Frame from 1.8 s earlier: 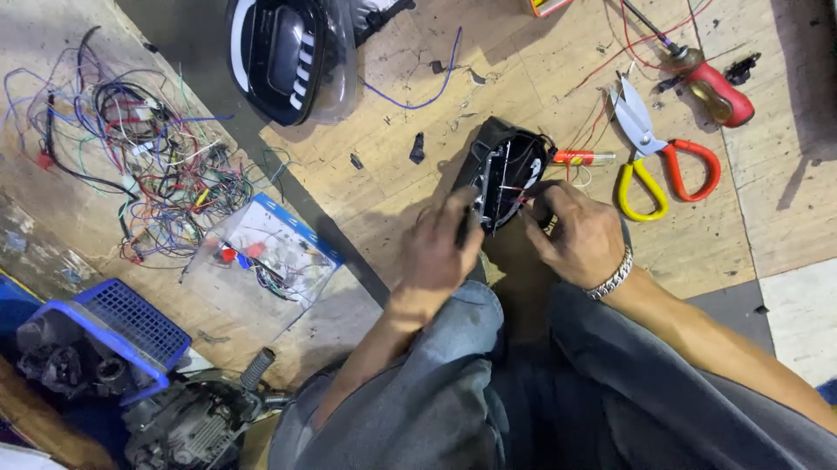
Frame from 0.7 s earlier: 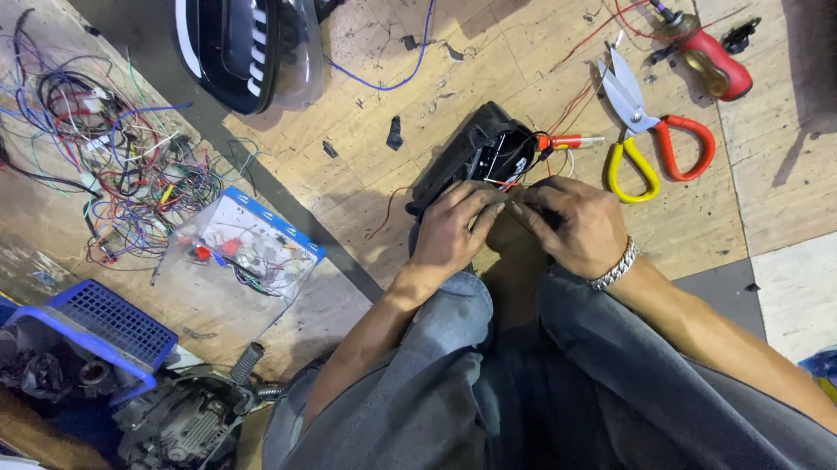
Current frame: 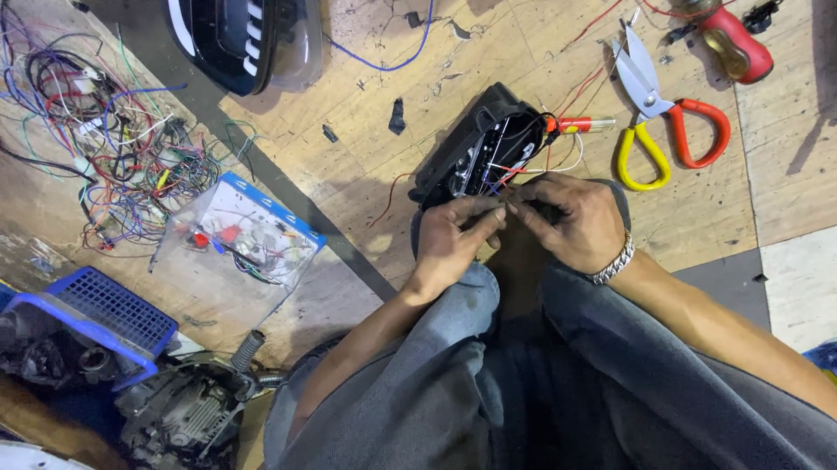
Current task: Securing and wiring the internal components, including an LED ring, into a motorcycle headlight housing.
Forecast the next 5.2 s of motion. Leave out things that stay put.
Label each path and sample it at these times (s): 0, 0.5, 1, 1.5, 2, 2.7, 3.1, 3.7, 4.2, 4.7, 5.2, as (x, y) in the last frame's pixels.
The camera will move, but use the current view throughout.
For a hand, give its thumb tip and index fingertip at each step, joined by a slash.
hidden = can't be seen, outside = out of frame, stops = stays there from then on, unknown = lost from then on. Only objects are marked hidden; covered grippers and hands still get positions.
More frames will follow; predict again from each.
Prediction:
black headlight housing with wiring: (481, 144) (480, 143) (483, 144) (481, 146) (481, 144) (469, 139) (460, 153) (483, 144) (492, 136) stops
red wire with small black end: hidden hidden hidden hidden hidden (522, 78) (493, 51) (540, 54) (547, 38) hidden hidden
left hand: (507, 212)/(506, 209) (507, 214)/(503, 214) (479, 205)/(483, 220) (496, 200)/(503, 185) (506, 214)/(504, 194) (477, 175)/(477, 172) (436, 148)/(431, 140) (468, 164)/(463, 154) (480, 169)/(490, 146) (512, 167)/(515, 157) (520, 166)/(515, 157)
right hand: (511, 205)/(516, 198) (511, 220)/(518, 214) (515, 214)/(516, 203) (516, 207)/(517, 196) (519, 209)/(519, 196) (481, 179)/(484, 165) (485, 160)/(479, 158) (492, 163)/(490, 156) (509, 162)/(508, 150) (520, 173)/(518, 159) (528, 172)/(531, 167)

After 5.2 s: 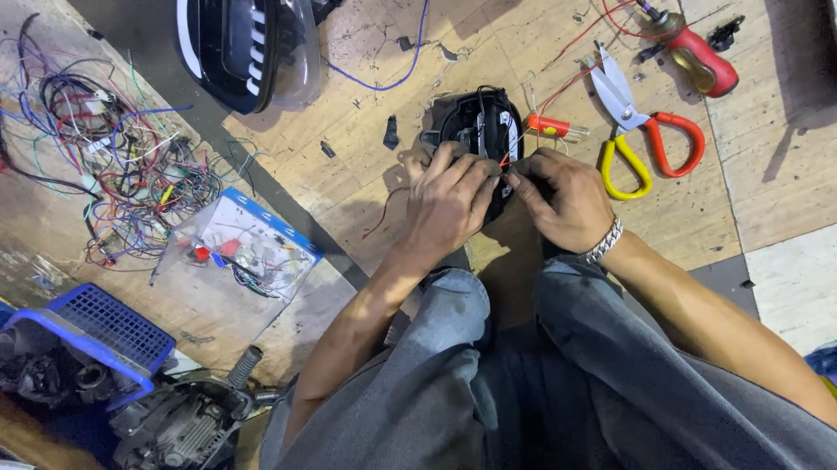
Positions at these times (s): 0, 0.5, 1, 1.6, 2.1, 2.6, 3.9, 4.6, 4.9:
black headlight housing with wiring: (476, 144) (477, 144) (472, 147) (443, 157) (443, 158) (441, 161) (440, 159) stops
red wire with small black end: hidden hidden hidden (508, 70) hidden hidden (448, 71) (470, 73) (450, 76)
left hand: (504, 171)/(499, 163) (496, 186)/(499, 171) (477, 164)/(475, 156) (444, 175)/(446, 165) (445, 168)/(445, 166) (441, 140)/(434, 143) (458, 162)/(465, 157) (462, 169)/(461, 168) (465, 178)/(467, 179)
right hand: (514, 179)/(516, 175) (507, 183)/(512, 178) (500, 192)/(506, 176) (463, 173)/(463, 164) (455, 172)/(460, 166) (455, 152)/(459, 150) (479, 153)/(483, 156) (475, 177)/(476, 169) (472, 183)/(473, 176)

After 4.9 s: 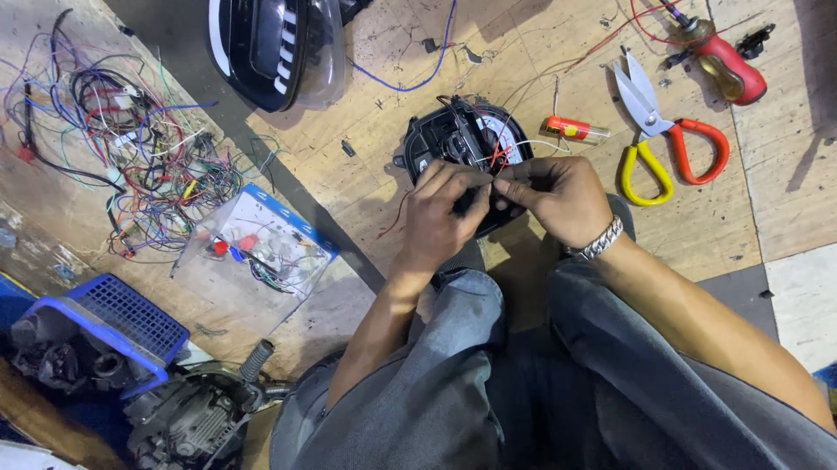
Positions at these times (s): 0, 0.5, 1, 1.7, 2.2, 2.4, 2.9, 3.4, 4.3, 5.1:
red wire with small black end: (477, 81) (445, 85) (447, 80) (464, 90) (486, 89) (487, 91) (470, 95) (474, 95) (473, 96) (462, 110)
left hand: (489, 182)/(492, 182) (490, 191)/(494, 188) (490, 192)/(491, 189) (491, 197)/(486, 192) (487, 188)/(481, 186) (490, 189)/(482, 187) (498, 197)/(492, 196) (503, 208)/(493, 182) (494, 188)/(487, 188) (486, 184)/(491, 185)
right hand: (494, 186)/(496, 179) (499, 189)/(499, 181) (498, 194)/(497, 190) (498, 196)/(502, 190) (507, 198)/(507, 190) (503, 191)/(502, 183) (505, 199)/(506, 193) (499, 208)/(505, 194) (506, 193)/(502, 196) (506, 196)/(505, 191)

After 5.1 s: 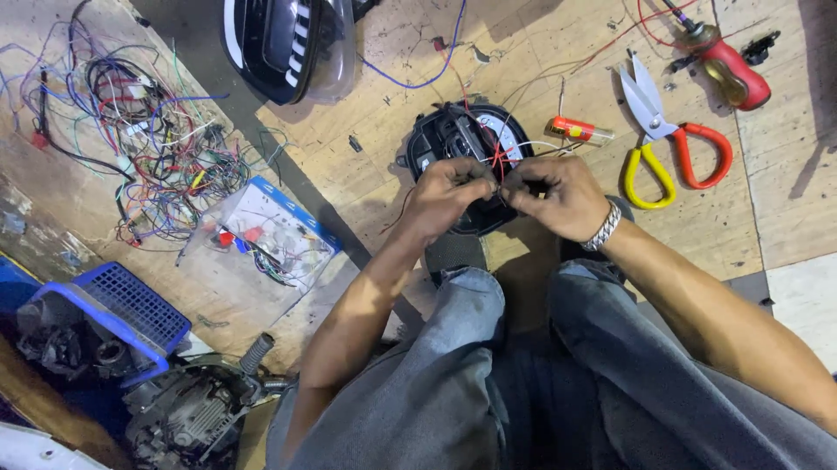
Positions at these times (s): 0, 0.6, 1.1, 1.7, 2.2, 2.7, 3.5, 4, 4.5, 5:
red wire with small black end: (467, 107) (543, 159) (528, 267) (532, 276) (548, 262) (538, 261) (537, 261) (535, 267) (557, 257) (565, 256)
left hand: (489, 180)/(493, 182) (496, 185)/(498, 181) (501, 196)/(495, 188) (416, 164)/(413, 166) (433, 182)/(441, 187) (499, 192)/(498, 193) (498, 200)/(496, 195) (501, 192)/(495, 186) (423, 173)/(421, 184) (505, 196)/(503, 188)
right hand: (508, 193)/(507, 188) (521, 185)/(523, 195) (516, 189)/(519, 185) (520, 199)/(527, 200) (513, 188)/(513, 189) (507, 190)/(510, 191) (503, 195)/(506, 192) (504, 196)/(508, 195) (512, 191)/(516, 196) (510, 184)/(510, 188)

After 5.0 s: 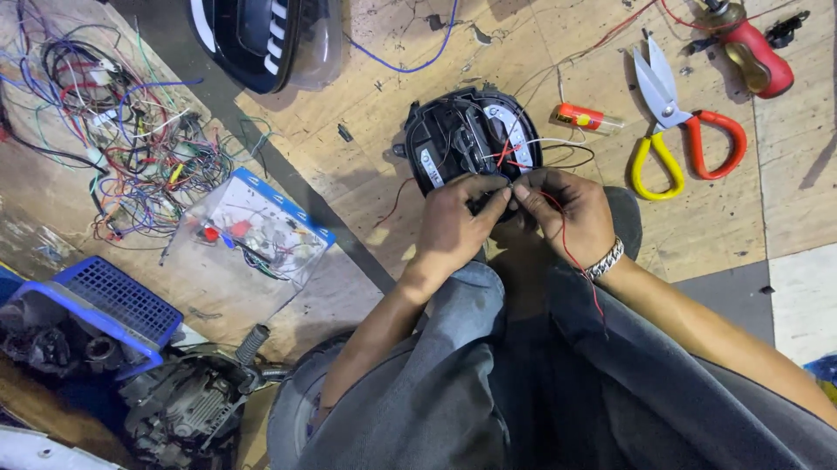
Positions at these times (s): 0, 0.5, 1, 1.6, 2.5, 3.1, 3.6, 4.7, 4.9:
scissors with red and yellow handles: (672, 119) (672, 119) (672, 119) (672, 119) (672, 119) (672, 119) (676, 172) (546, 244) (545, 246)
red wire with small black end: (573, 258) (553, 265) (572, 269) (498, 194) (439, 101) (432, 125) (417, 97) stops
left hand: (509, 193)/(507, 184) (502, 194)/(499, 193) (497, 179)/(495, 184) (481, 187)/(481, 188) (484, 183)/(478, 177) (473, 179)/(468, 164) (465, 182)/(456, 157) stops
right hand: (516, 182)/(515, 185) (513, 191)/(514, 193) (505, 186)/(507, 192) (493, 190)/(488, 180) (498, 181)/(503, 187) (598, 157)/(613, 145) (686, 227)/(695, 150) (534, 257)/(536, 268) (530, 255)/(538, 272)

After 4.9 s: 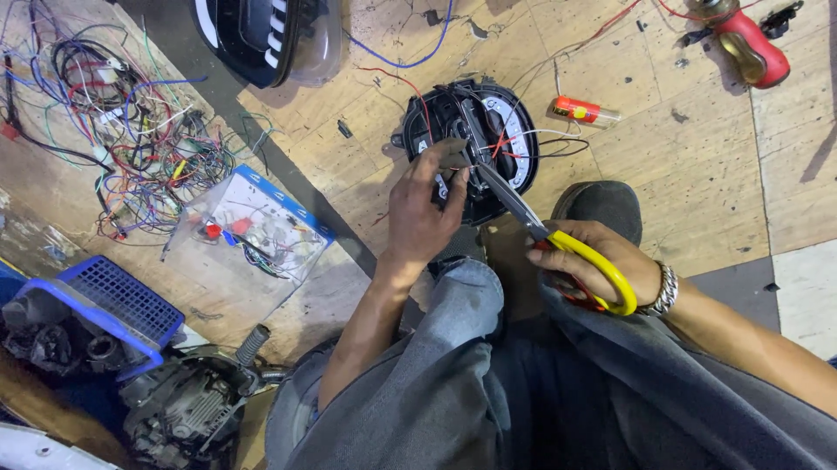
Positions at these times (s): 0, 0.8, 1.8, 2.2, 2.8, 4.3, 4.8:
scissors with red and yellow handles: (544, 235) (548, 240) (677, 140) (691, 135) (691, 135) (679, 132) (669, 178)
red wire with small black end: (413, 89) (423, 117) (318, 136) stops
left hand: (467, 169)/(453, 144) (467, 171)/(460, 150) (493, 185)/(480, 155) (481, 167)/(471, 162) (403, 155)/(380, 144) (490, 157)/(497, 151) (495, 155)/(497, 148)
right hand: (529, 245)/(537, 263) (523, 246)/(530, 255) (649, 183)/(696, 124) (484, 173)/(486, 166) (480, 162)/(485, 152) (668, 168)/(696, 122) (689, 219)/(680, 167)

